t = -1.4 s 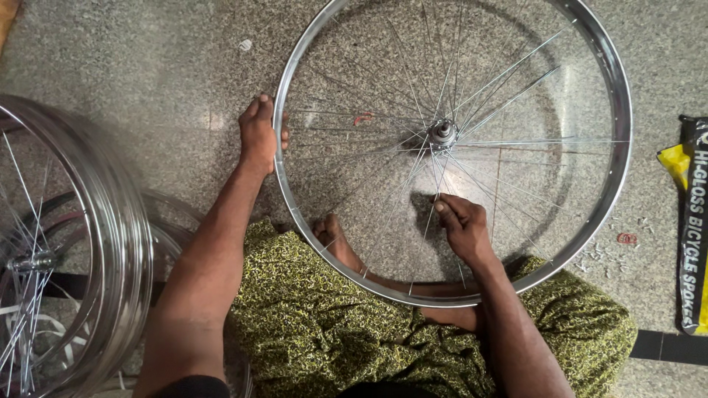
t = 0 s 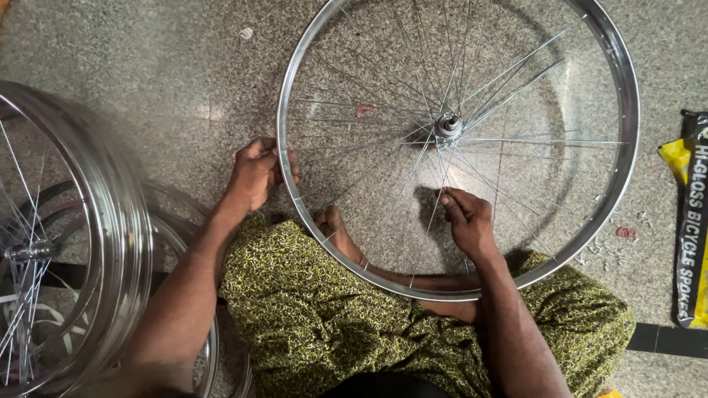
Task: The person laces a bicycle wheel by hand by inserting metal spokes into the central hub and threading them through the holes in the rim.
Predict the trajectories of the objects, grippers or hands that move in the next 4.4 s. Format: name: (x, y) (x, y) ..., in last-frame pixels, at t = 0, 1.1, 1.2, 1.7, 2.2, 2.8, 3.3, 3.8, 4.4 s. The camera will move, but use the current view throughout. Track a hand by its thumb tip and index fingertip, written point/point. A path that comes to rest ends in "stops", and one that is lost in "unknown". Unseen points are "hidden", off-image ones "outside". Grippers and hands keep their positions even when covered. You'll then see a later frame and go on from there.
left hand: (280, 150)/(285, 148) (285, 149)/(292, 150) (286, 151)/(294, 154) (291, 195)/(306, 196) (279, 158)/(291, 168) (285, 125)/(286, 108) (294, 115)/(293, 94) (308, 76)/(310, 54) (338, 27)/outside
right hand: (443, 199)/(439, 193) (445, 199)/(440, 195) (446, 200)/(441, 197) (444, 201)/(440, 201) (448, 199)/(444, 197) (448, 200)/(444, 194) (447, 201)/(443, 195) (446, 204)/(442, 203) (447, 206)/(441, 208)

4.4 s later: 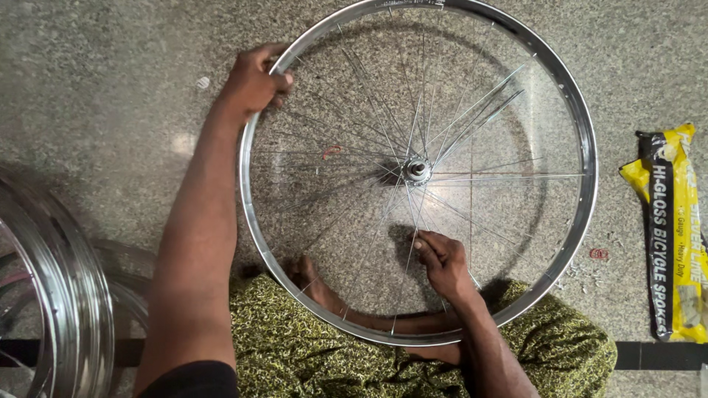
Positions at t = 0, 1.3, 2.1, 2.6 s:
left hand: (285, 81)/(283, 51) (306, 35)/(305, 30) (331, 27)/(326, 22) outside

